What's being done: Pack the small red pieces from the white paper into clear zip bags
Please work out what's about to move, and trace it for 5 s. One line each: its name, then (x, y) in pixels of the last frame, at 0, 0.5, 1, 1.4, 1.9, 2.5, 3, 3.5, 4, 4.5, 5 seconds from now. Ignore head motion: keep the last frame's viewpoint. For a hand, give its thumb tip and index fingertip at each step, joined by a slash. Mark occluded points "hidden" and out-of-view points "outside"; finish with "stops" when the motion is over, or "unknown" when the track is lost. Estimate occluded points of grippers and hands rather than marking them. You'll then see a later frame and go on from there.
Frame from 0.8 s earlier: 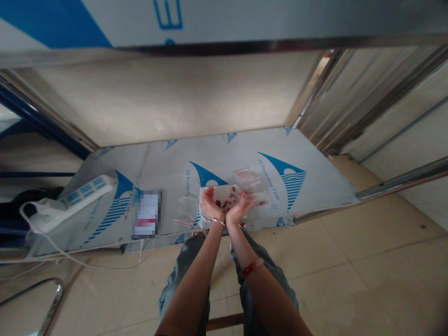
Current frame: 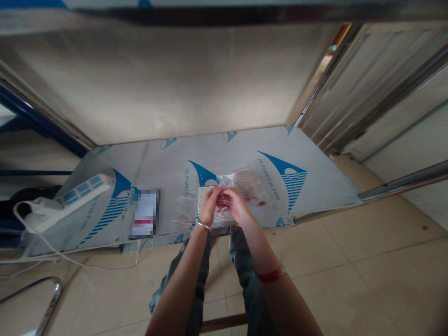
clear zip bag with red seal: (224, 189) (214, 191) (215, 189) (214, 185) (215, 191) (215, 194) (216, 193) (217, 193) (218, 191) stops
right hand: (224, 190)/(220, 190) (214, 199)/(214, 202) (220, 188)/(221, 190) (221, 188)/(221, 189) (220, 188)/(220, 189) (221, 187)/(221, 188) (220, 186)/(219, 188) (219, 187)/(219, 188) (218, 188)/(218, 188) (221, 185)/(220, 186) (224, 184)/(223, 186)

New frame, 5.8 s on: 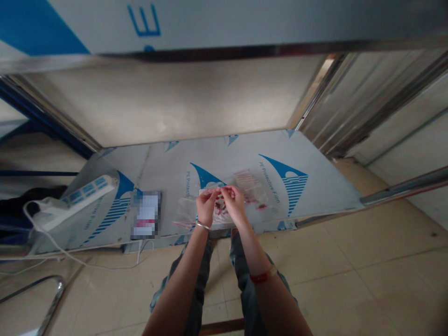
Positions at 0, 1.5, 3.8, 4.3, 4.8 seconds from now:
clear zip bag with red seal: (221, 192) (222, 192) (183, 212) stops
left hand: (221, 189)/(220, 191) (218, 186)/(219, 188) (188, 205)/(176, 204) (184, 196)/(182, 188) (226, 205)/(230, 198)

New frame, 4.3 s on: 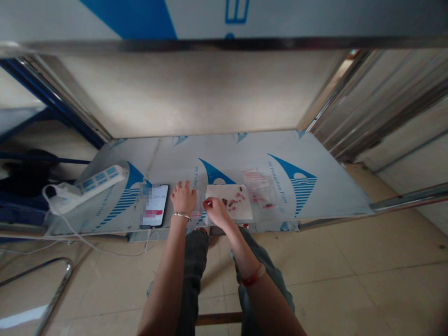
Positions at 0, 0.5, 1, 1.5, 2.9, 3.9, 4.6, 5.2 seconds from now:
clear zip bag with red seal: (263, 196) (262, 195) (260, 195) (241, 194) (229, 194) (224, 191) stops
left hand: (193, 190)/(190, 182) (234, 202)/(238, 195) (238, 199)/(241, 193) (236, 188)/(238, 186) (229, 185)/(231, 186) (223, 190)/(225, 189) (222, 189)/(223, 185) (224, 191)/(227, 185)

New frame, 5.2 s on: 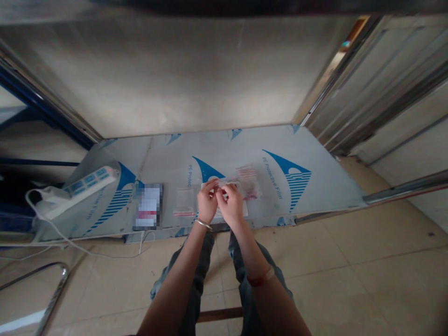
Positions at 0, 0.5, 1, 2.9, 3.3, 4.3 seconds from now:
clear zip bag with red seal: (219, 188) (221, 187) (229, 188) (228, 189) (233, 196) (234, 199)
left hand: (218, 189)/(221, 183) (222, 190)/(219, 179) (225, 197)/(232, 193) unknown
right hand: (220, 190)/(219, 195) (225, 181)/(223, 182) (240, 177)/(237, 181) (223, 182)/(240, 173) (244, 184)/(250, 183) (250, 192)/(246, 189)

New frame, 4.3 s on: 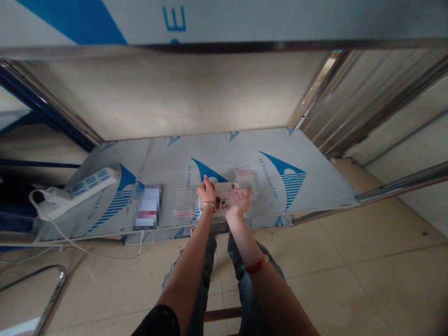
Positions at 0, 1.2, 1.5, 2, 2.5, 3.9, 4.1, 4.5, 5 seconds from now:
clear zip bag with red seal: (232, 199) (217, 190) (219, 190) (220, 188) (225, 180) (225, 191) stops
left hand: (205, 176)/(214, 189) (218, 181)/(217, 183) (215, 179)/(217, 183) (211, 176)/(213, 184) (221, 181)/(218, 185) (222, 183)/(219, 186) (222, 183)/(221, 186) stops
right hand: (247, 191)/(243, 189) (223, 182)/(219, 187) (227, 180)/(220, 183) (219, 186)/(217, 189) (233, 181)/(232, 181) (232, 183)/(231, 185) unknown

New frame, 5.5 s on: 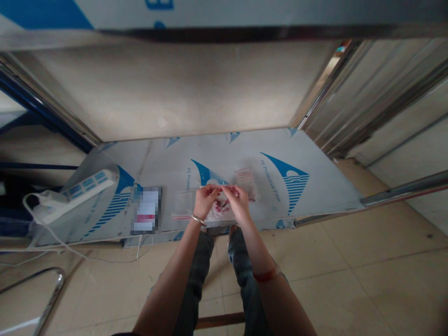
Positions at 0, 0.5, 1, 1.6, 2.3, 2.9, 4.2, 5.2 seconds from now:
clear zip bag with red seal: (221, 190) (216, 190) (212, 190) (192, 199) (180, 206) stops
clear zip bag with red seal: (247, 186) (247, 186) (247, 186) (247, 186) (247, 186) (247, 186) (242, 188) (230, 194)
left hand: (221, 188)/(222, 190) (217, 184)/(221, 193) (213, 185)/(216, 193) (193, 183)/(194, 182) (176, 191)/(177, 189) (174, 194)/(175, 190) (226, 189)/(228, 188) (227, 184)/(231, 190)
right hand: (223, 187)/(223, 189) (219, 186)/(218, 192) (218, 183)/(214, 193) (201, 196)/(202, 205) (180, 213)/(188, 228) (187, 208)/(191, 221) (255, 191)/(255, 184) (236, 185)/(233, 188)

